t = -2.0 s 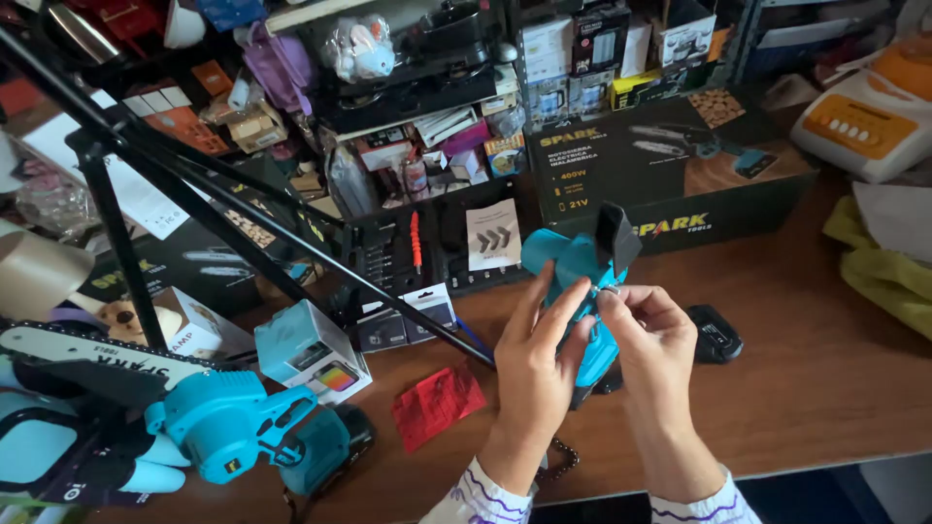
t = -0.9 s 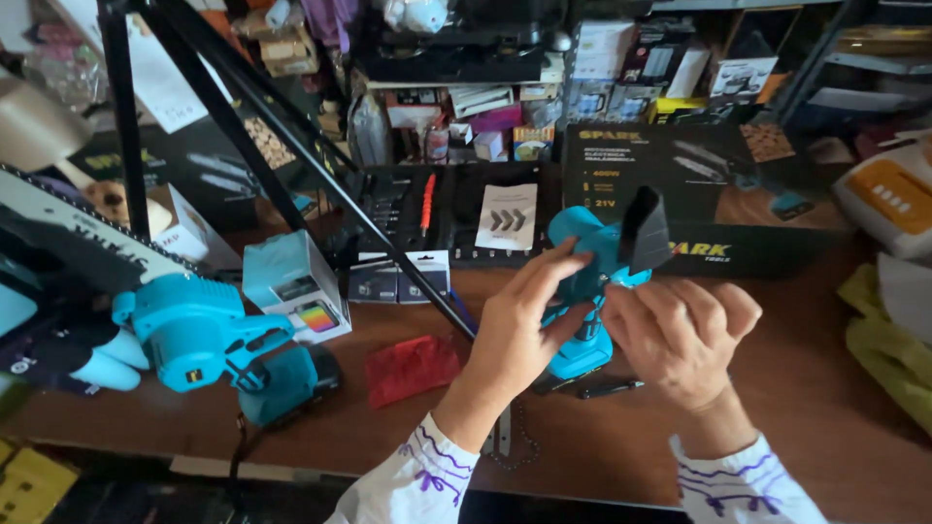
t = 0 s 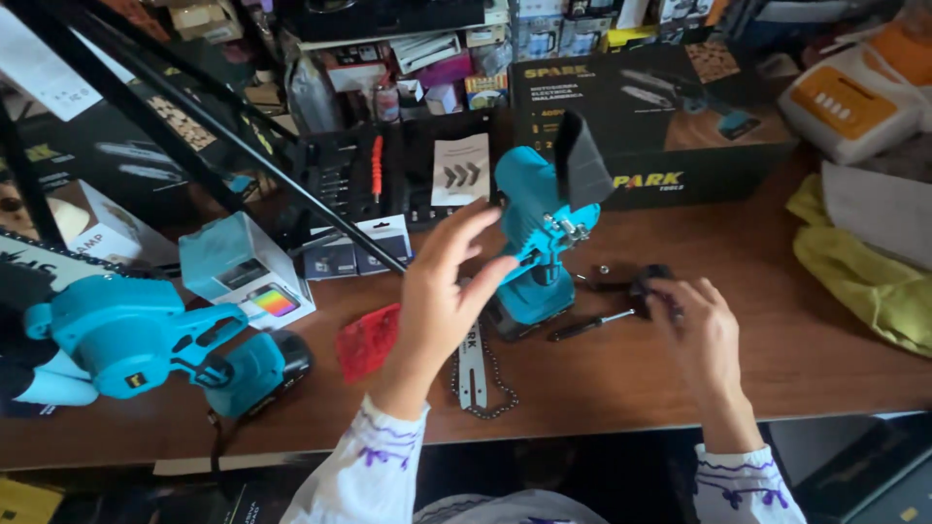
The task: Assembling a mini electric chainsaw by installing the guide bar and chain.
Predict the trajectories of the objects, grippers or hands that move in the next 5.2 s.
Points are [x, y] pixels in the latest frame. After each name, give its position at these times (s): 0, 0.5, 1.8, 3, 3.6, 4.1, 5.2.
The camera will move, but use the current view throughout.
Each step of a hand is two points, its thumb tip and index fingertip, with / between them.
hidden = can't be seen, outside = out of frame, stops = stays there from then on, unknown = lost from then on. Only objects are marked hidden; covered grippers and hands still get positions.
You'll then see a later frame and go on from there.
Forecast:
teal mini chainsaw body with black guard: [545, 233] [545, 233] [529, 238] [536, 231] [532, 232] [535, 234] [524, 240]
black-handled screwdriver: [590, 325] [565, 335] [492, 175] [529, 180] [528, 172] [513, 181] [496, 196]
left hand: [514, 264]/[496, 215] [511, 262]/[490, 211] [531, 232]/[519, 200] [526, 181]/[512, 152] [523, 177]/[506, 151] [508, 180]/[514, 167] [491, 173]/[478, 174]
right hand: [654, 298]/[650, 282] [593, 346]/[574, 332] [546, 203]/[524, 139] [584, 215]/[636, 146] [590, 323]/[632, 281] [552, 288]/[596, 232] [518, 257]/[564, 193]

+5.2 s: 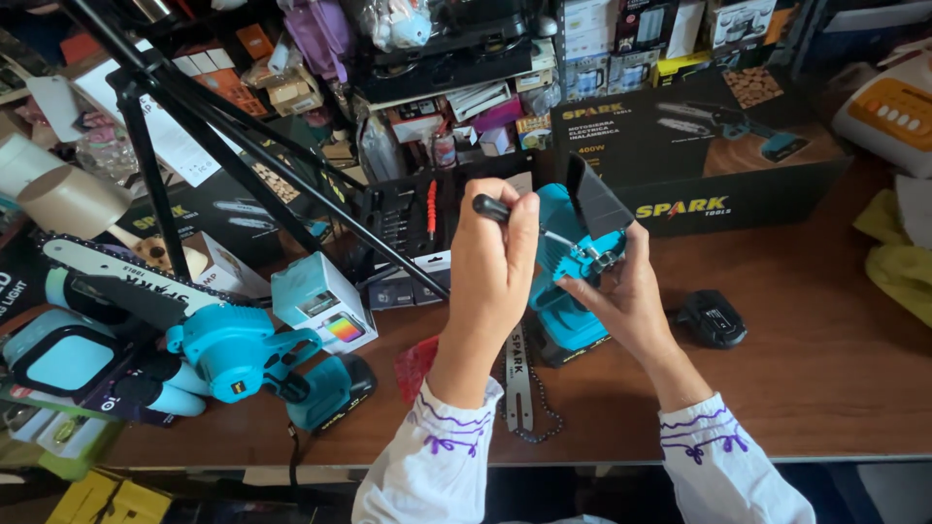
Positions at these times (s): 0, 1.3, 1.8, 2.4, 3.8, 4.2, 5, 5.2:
teal mini chainsaw body with black guard: [574, 268] [577, 270] [585, 267] [581, 269] [585, 268] [587, 269] stops
black-handled screwdriver: [521, 223] [542, 229] [538, 224] [548, 236] [565, 236] [570, 238] [576, 243] [584, 245]
left hand: [528, 205]/[518, 207] [553, 236]/[545, 204] [542, 199]/[547, 218] [503, 185]/[527, 238] [515, 176]/[508, 209] [487, 168]/[533, 216] [529, 184]/[545, 223] [551, 178]/[543, 217]

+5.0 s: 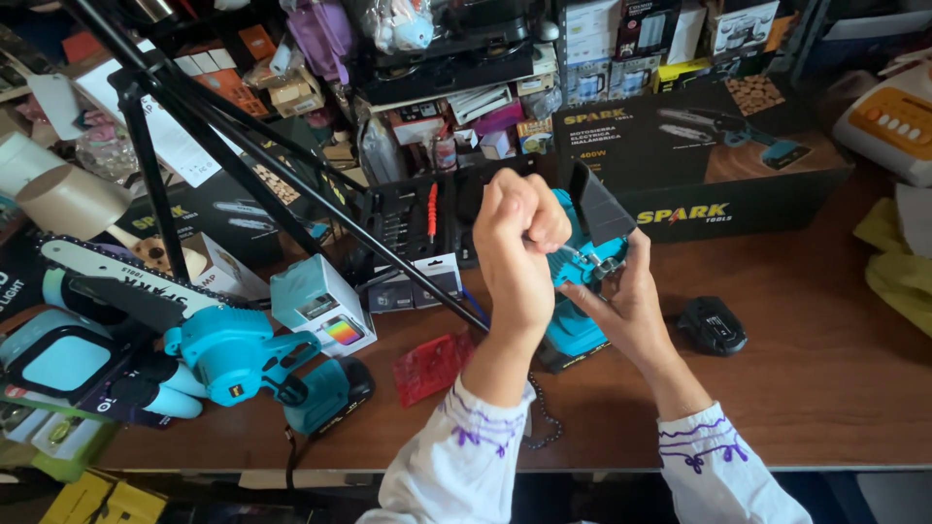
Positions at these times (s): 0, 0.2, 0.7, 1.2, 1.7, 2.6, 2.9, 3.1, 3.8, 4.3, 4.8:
black-handled screwdriver: [561, 245] [570, 247] [550, 240] [525, 231] [628, 255] [712, 202] [701, 203] [708, 209] [677, 231] [652, 235] [665, 233]
left hand: [515, 188]/[531, 225] [537, 182]/[531, 220] [540, 207]/[538, 241] [535, 243]/[550, 228] [652, 277]/[648, 236] [613, 285]/[580, 214] [618, 288]/[592, 208] [618, 288]/[591, 206] [622, 286]/[592, 214] stops
right hand: [572, 294]/[612, 237] [572, 292]/[613, 235] [570, 285]/[601, 210] [636, 271]/[665, 166] [633, 270]/[623, 251] [685, 221]/[702, 207] [674, 225]/[683, 211] [679, 233]/[684, 214] [682, 230]/[707, 246] [662, 227]/[700, 232] [683, 235]/[686, 230]

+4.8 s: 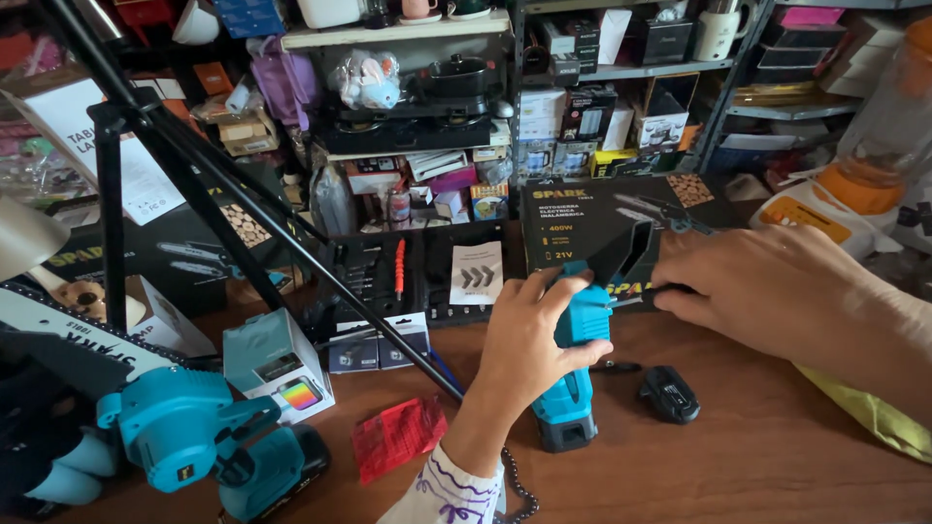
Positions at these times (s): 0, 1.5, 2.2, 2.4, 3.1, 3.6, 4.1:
black-handled screwdriver: [648, 298] [639, 298] [625, 301] [633, 300] stops
right hand: [665, 302]/[663, 297] [681, 289]/[688, 271] [710, 295]/[678, 304] [659, 302]/[684, 293] [693, 295]/[681, 309] [672, 309]/[673, 293] [684, 293]/[692, 314]

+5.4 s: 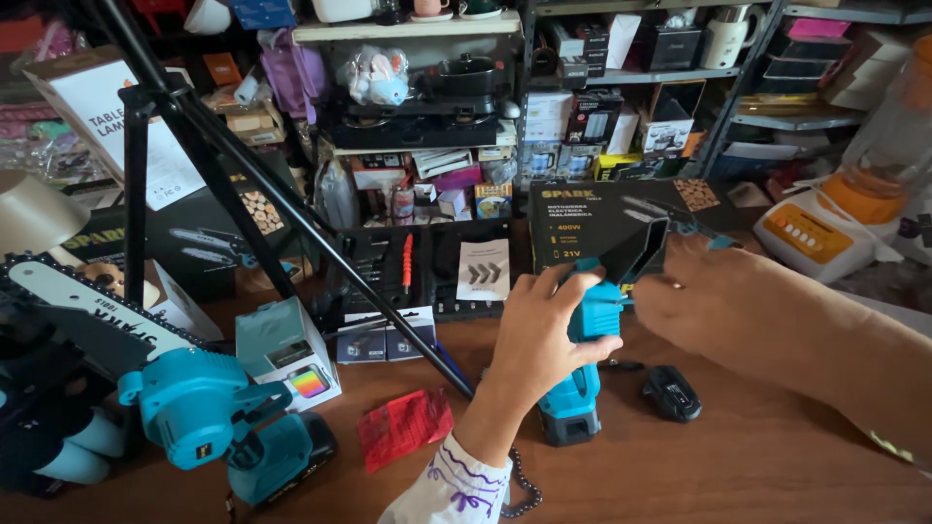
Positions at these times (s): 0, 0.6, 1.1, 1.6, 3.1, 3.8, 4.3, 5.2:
right hand: [696, 286]/[689, 310] [685, 298]/[713, 320] [705, 302]/[699, 314] [684, 289]/[659, 281] [700, 299]/[718, 319] [685, 282]/[690, 296] [689, 277]/[689, 293] [660, 284]/[685, 286]

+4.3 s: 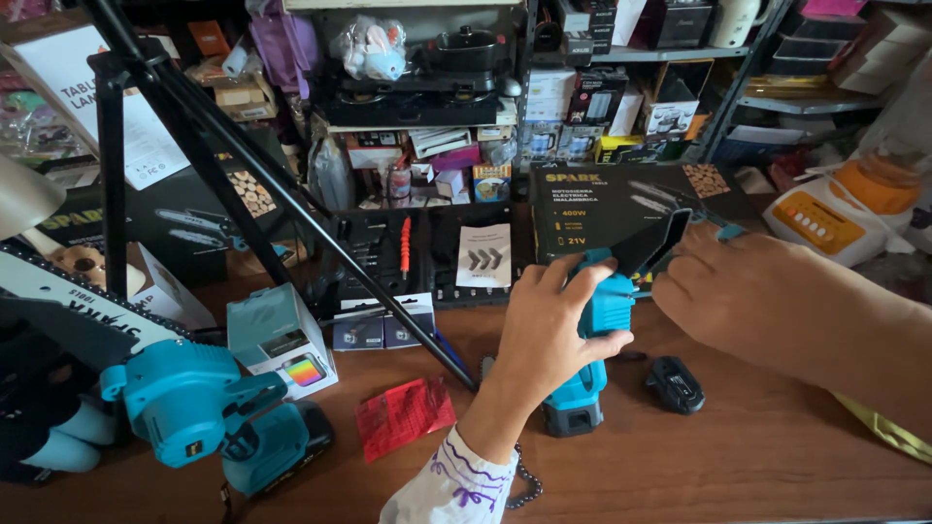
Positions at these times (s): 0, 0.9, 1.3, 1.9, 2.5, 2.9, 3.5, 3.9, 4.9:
black-handled screwdriver: [644, 294] [658, 289] [683, 291] [650, 291] [655, 290] [655, 290] [661, 287] [661, 289] [666, 296]
right hand: [705, 271]/[703, 287] [672, 277]/[697, 278] [713, 318]/[703, 280] [694, 274]/[704, 290] [716, 277]/[717, 296] [685, 286]/[718, 292] [675, 283]/[717, 299] [673, 295]/[705, 304] [694, 299]/[717, 310]

